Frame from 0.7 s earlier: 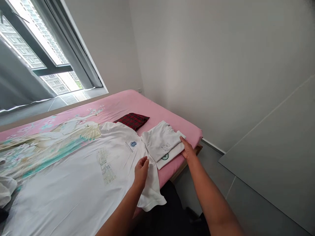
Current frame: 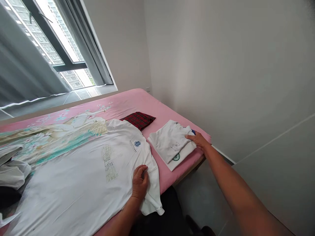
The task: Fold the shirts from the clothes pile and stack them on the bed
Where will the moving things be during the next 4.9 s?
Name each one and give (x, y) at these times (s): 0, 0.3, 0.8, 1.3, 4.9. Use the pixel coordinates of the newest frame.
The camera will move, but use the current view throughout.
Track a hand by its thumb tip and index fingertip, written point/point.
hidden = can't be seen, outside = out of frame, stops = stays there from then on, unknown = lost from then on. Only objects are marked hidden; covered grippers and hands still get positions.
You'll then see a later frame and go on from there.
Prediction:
white T-shirt with blue logo: (94, 170) (94, 170) (94, 170) (81, 185) (75, 207)
stack of folded white shirts: (172, 143) (183, 143) stops
left hand: (145, 172)/(147, 168) (145, 172)/(148, 169) (144, 174)/(148, 171) (139, 176)/(143, 171) outside
right hand: (186, 136)/(186, 132) (196, 132)/(198, 125) (161, 147)/(159, 137) (147, 152)/(151, 154) (157, 175)/(161, 172)

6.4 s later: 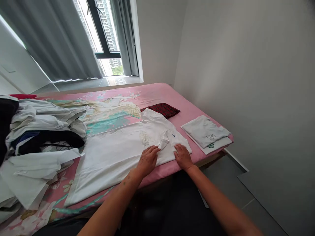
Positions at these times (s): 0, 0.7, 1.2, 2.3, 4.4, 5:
white T-shirt with blue logo: (133, 149) (135, 146) (134, 147) (133, 141) (136, 150) (136, 152)
left hand: (156, 155)/(160, 150) (160, 144)/(165, 143) (167, 151)/(164, 142) (163, 127)/(164, 128) unknown
right hand: (175, 151)/(174, 147) (175, 151)/(173, 145) (176, 149)/(178, 141) (172, 148)/(173, 139) (161, 151)/(162, 148) (155, 155)/(155, 151)

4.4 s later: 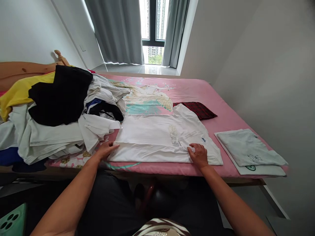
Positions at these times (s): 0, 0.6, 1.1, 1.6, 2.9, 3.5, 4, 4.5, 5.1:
white T-shirt with blue logo: (165, 138) (166, 139) (163, 136) (163, 136) (161, 138) (163, 144) (160, 144) (165, 144) (165, 144)
right hand: (189, 147)/(190, 145) (183, 148)/(182, 145) (172, 141)/(171, 136) (184, 125)/(184, 122) unknown

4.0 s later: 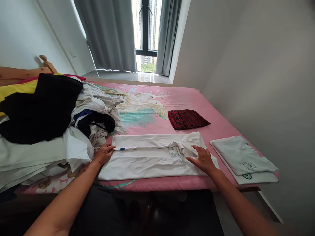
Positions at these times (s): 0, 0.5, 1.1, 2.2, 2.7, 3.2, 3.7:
left hand: (113, 150)/(116, 147) (111, 152)/(115, 148) (113, 159)/(115, 158) (113, 155)/(114, 155) (138, 176)/(141, 164) (129, 167)/(126, 155) (188, 163)/(191, 153)
right hand: (189, 157)/(192, 147) (186, 153)/(184, 150) (170, 160)/(170, 159) (167, 155)/(167, 155) (163, 160)/(160, 156) (178, 161)/(175, 156) (199, 152)/(199, 148)

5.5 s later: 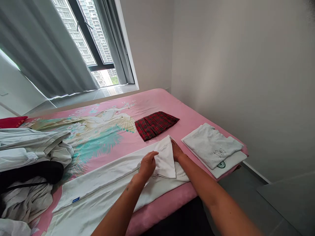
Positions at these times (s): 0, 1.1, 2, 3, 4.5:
left hand: (153, 156)/(159, 152) (159, 160)/(155, 150) (160, 160)/(155, 150) (166, 149)/(165, 142) outside/(56, 221)
right hand: (165, 153)/(164, 144) (155, 147)/(154, 144) (172, 148)/(175, 146) (164, 147)/(166, 142) (63, 223)/(69, 209)

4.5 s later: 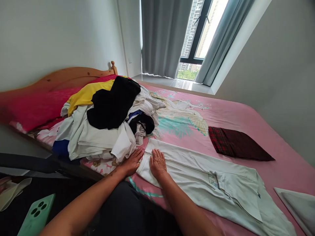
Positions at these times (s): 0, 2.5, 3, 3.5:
white T-shirt with blue logo: (204, 180) (204, 179) (215, 181) (215, 182)
right hand: (152, 157)/(153, 151) (162, 151)/(163, 146) (184, 157)/(173, 147) (197, 159)/(190, 152)

